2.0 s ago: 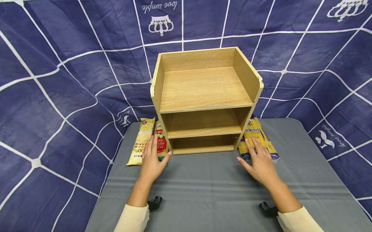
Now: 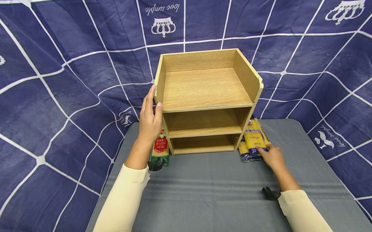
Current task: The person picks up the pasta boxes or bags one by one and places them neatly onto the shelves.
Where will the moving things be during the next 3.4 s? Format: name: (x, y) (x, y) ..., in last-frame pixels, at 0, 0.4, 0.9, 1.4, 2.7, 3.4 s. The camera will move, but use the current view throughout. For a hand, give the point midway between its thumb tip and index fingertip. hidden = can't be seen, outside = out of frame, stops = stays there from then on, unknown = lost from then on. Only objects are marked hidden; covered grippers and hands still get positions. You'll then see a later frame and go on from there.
yellow and blue Ankara spaghetti bag: (253, 137) (252, 137) (252, 137) (252, 138) (254, 150) (254, 149)
right hand: (263, 147) (261, 148) (257, 149) (257, 153) (256, 167) (258, 166)

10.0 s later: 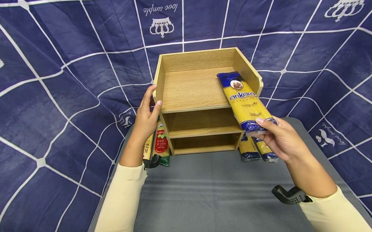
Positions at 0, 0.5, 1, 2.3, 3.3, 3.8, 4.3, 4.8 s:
yellow and blue Ankara spaghetti bag: hidden (240, 97) (238, 94) (238, 92) (235, 87) stops

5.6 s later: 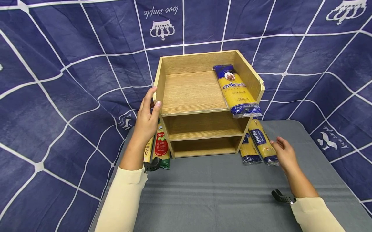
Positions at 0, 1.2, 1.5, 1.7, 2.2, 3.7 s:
right hand: (276, 139) (275, 152) (272, 154) (270, 155) (269, 154) (264, 156)

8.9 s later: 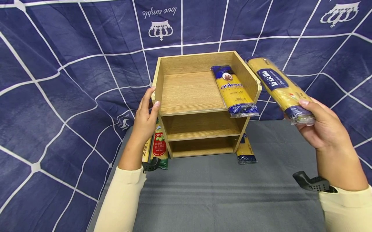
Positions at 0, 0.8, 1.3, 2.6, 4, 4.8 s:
La Sicilia spaghetti bag with navy label: (272, 95) (258, 86) (240, 95) (215, 108) (214, 105) (210, 95)

